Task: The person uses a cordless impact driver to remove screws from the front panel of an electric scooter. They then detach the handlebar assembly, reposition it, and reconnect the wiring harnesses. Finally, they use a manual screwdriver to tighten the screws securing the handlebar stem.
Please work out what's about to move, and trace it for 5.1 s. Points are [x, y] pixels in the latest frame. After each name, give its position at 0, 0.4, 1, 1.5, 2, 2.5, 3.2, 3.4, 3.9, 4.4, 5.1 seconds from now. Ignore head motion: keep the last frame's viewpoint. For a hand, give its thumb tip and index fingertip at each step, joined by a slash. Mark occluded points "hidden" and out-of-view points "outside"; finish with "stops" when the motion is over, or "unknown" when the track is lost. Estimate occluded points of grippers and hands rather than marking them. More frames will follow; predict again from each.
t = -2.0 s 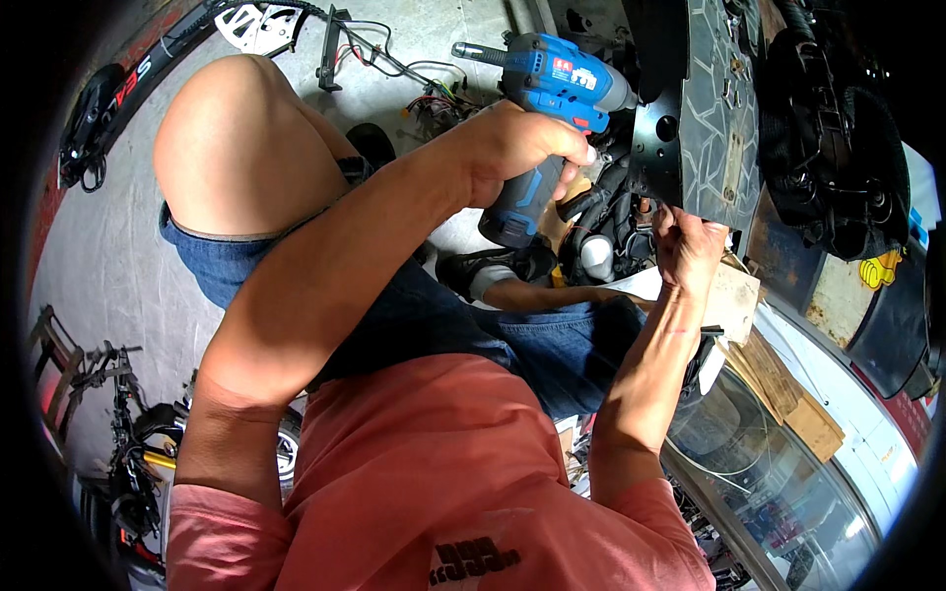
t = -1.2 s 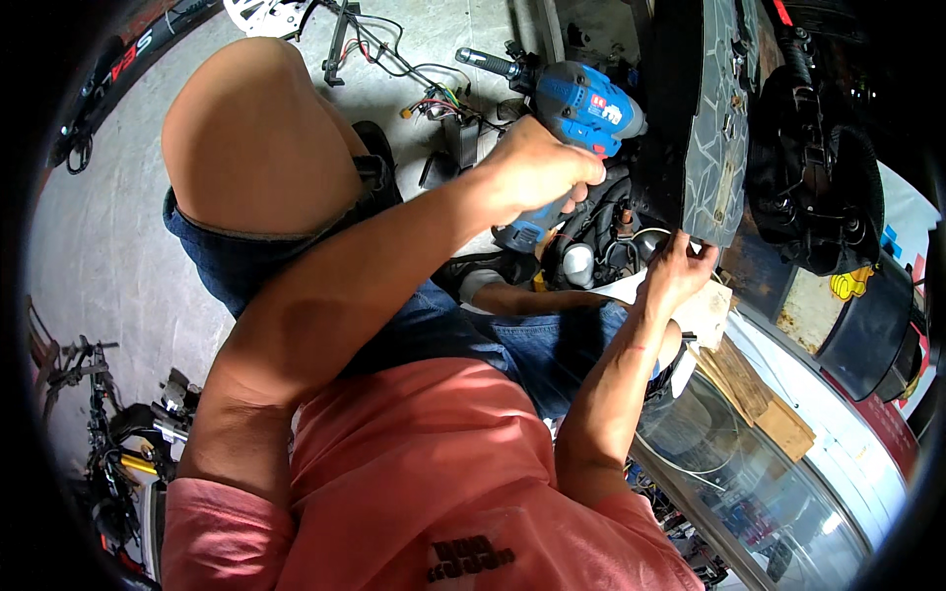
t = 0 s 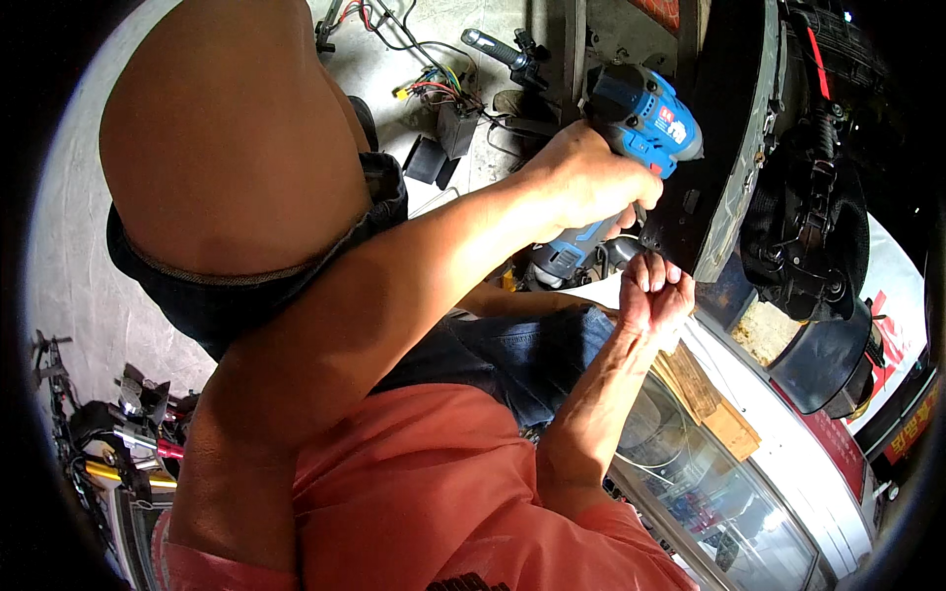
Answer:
blue cordless impact driver: [628, 151] [635, 159] [640, 170] [641, 174] [658, 164] [649, 172] [623, 174] [621, 171] [617, 166] stops
left hand: [652, 199]/[649, 195] [656, 212]/[652, 205] [652, 224]/[652, 216] [658, 224]/[651, 223] [642, 216]/[641, 210] [643, 234]/[646, 224] [632, 228]/[637, 217] [635, 225]/[640, 214] [628, 222]/[627, 212] [634, 217]/[631, 206] [634, 217]/[630, 205]
right hand: [684, 261]/[681, 274] [687, 265]/[683, 277] [696, 258]/[684, 263] [695, 258]/[683, 264] [699, 253]/[685, 249] [694, 253]/[684, 248] [683, 246]/[683, 235] [682, 241]/[674, 240] [671, 237]/[671, 229] [655, 227]/[654, 228] [661, 223]/[656, 215]

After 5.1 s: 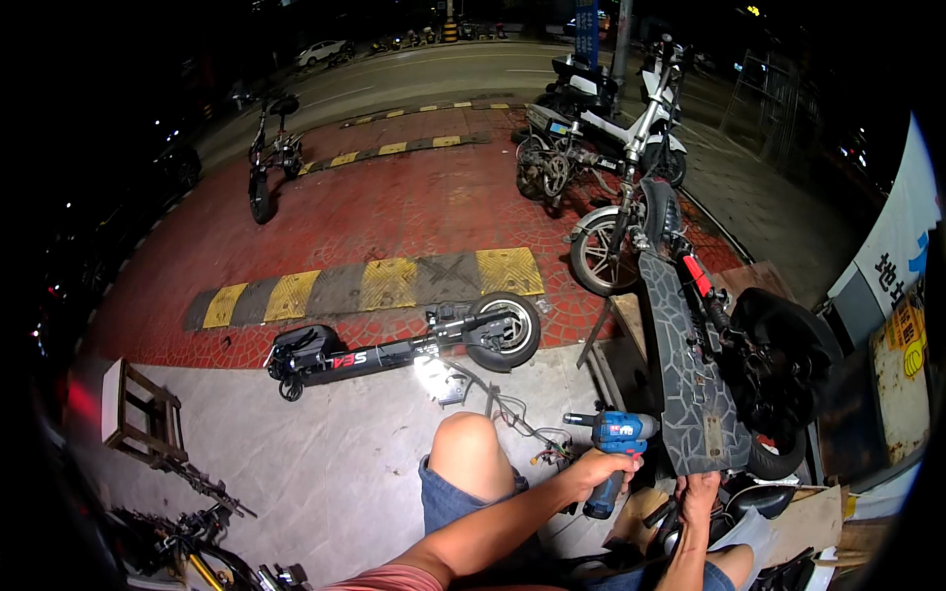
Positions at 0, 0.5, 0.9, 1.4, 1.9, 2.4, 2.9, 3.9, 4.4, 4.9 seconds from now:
blue cordless impact driver: [616, 446] [616, 445] [606, 445] [584, 436] [684, 543] outside outside hidden hidden hidden
left hand: [638, 465]/[640, 462] [640, 461]/[639, 462] [629, 456]/[629, 460] [605, 450]/[605, 443] [668, 539]/[690, 496] [713, 532]/[738, 523] [695, 443]/[702, 436] [686, 471]/[705, 471] [692, 465]/[712, 466] [700, 470]/[716, 470]
right hand: [691, 461]/[690, 459] [689, 466]/[681, 478] [705, 466]/[699, 466] [706, 508]/[685, 525] [722, 545]/[700, 515] unknown

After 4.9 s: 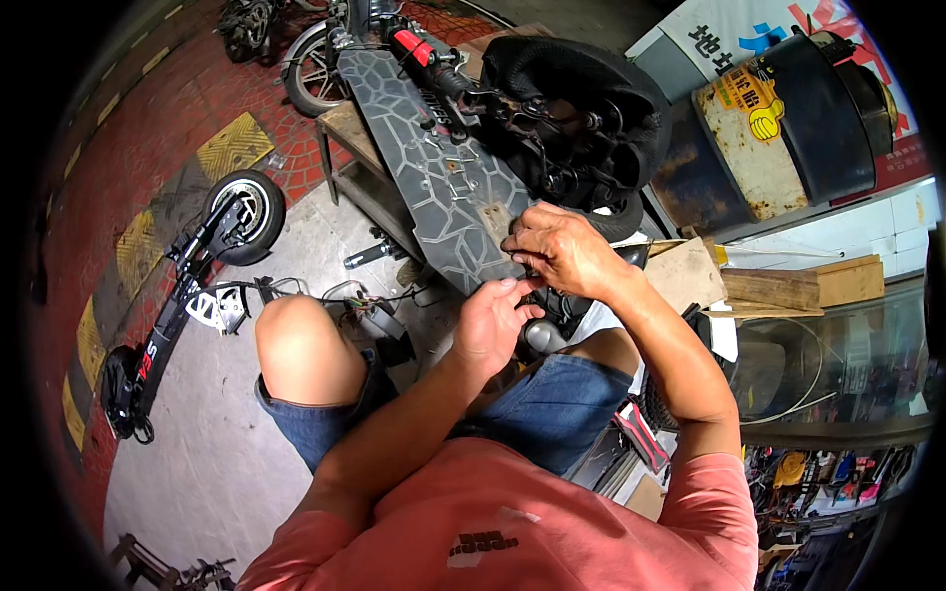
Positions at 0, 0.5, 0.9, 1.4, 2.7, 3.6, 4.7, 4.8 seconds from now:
left hand: [508, 279]/[531, 269] [492, 304]/[507, 307] [263, 85]/[281, 133] [355, 217]/[341, 218] [207, 227]/[207, 225] [166, 315]/[187, 311] [154, 308]/[169, 297] [148, 303]/[165, 294]
right hand: [525, 260]/[516, 244] [551, 287]/[551, 272] [386, 355]/[386, 351] [367, 339]/[369, 335] [306, 279]/[323, 277] [225, 291]/[231, 309] [224, 233]/[228, 251] [222, 230]/[226, 249]

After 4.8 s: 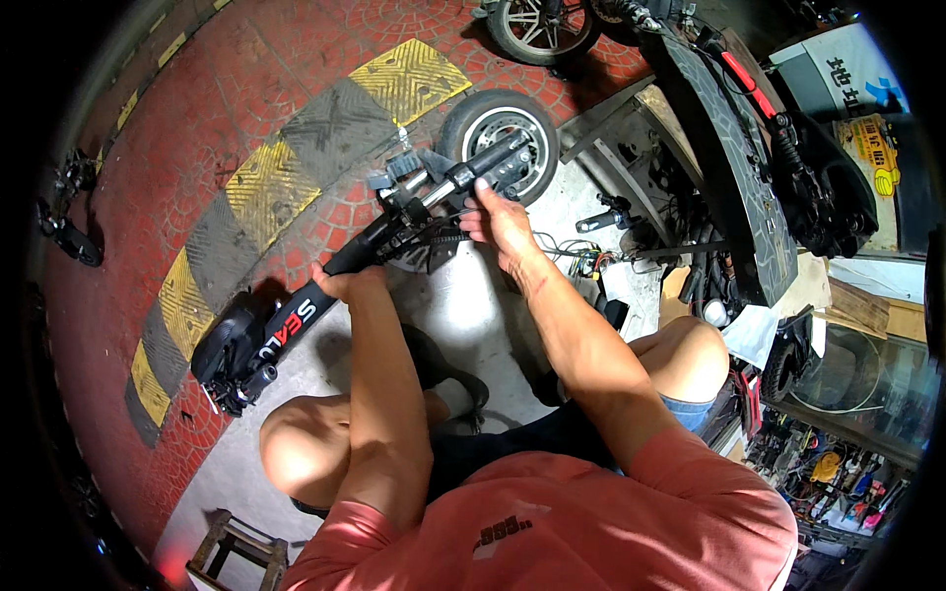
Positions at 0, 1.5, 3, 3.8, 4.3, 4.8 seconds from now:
black scooter steering column with front wheel and wiring: [362, 248] hidden [854, 291] [840, 292] stops

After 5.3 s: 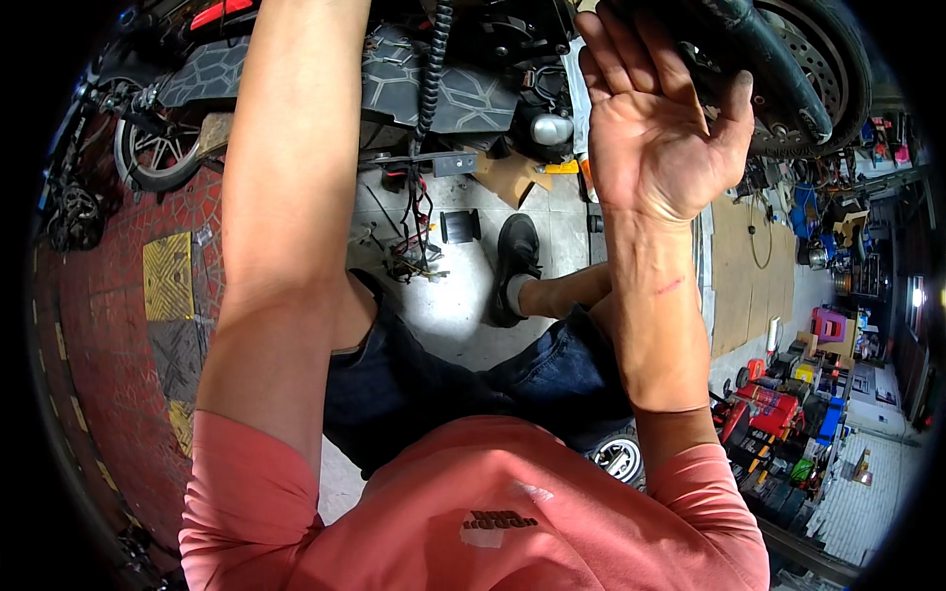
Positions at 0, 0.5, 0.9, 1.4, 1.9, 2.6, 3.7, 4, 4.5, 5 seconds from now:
black scooter steering column with front wheel and wiring: [495, 9] [495, 8] outside outside outside outside hidden hidden outside outside
right hand: [755, 82]/[650, 20] [747, 83]/[660, 32] [643, 76]/[589, 62] [501, 93]/[516, 66] [497, 103]/[502, 71] [485, 97]/[491, 52] [471, 64]/[450, 41] [543, 51]/[515, 24] [510, 96]/[489, 54] [534, 135]/[535, 115]

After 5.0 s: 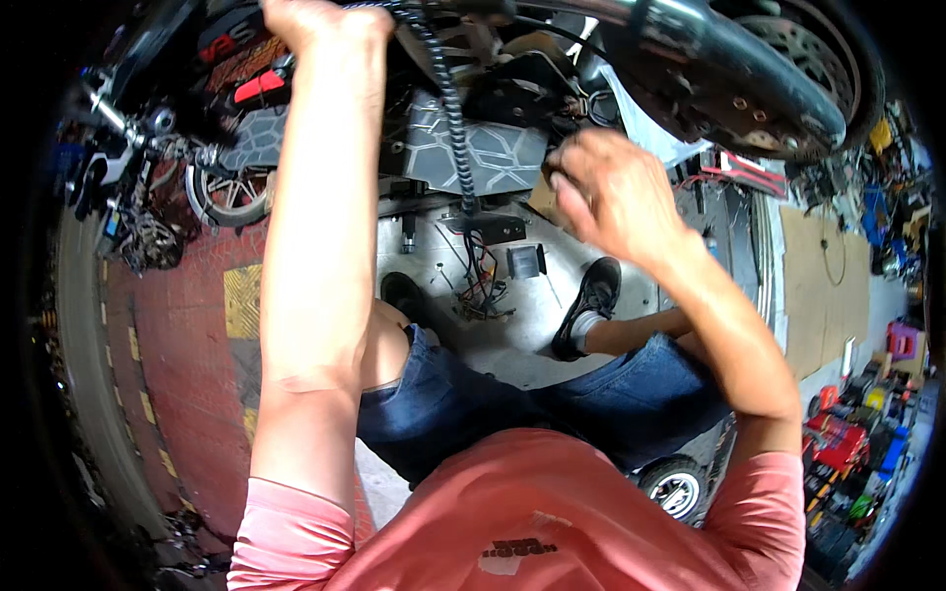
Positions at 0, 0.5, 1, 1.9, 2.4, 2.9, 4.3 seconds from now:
black scooter steering column with front wheel and wiring: [458, 12] outside outside outside [399, 8] outside [316, 24]
left hand: outside outside outside outside outside outside [230, 5]/outside
right hand: [564, 186]/[564, 165] [418, 193]/[396, 166] [404, 112]/[407, 86] [393, 158]/[411, 141] [589, 143]/[586, 136] [524, 114]/[516, 113] [505, 107]/[500, 104]

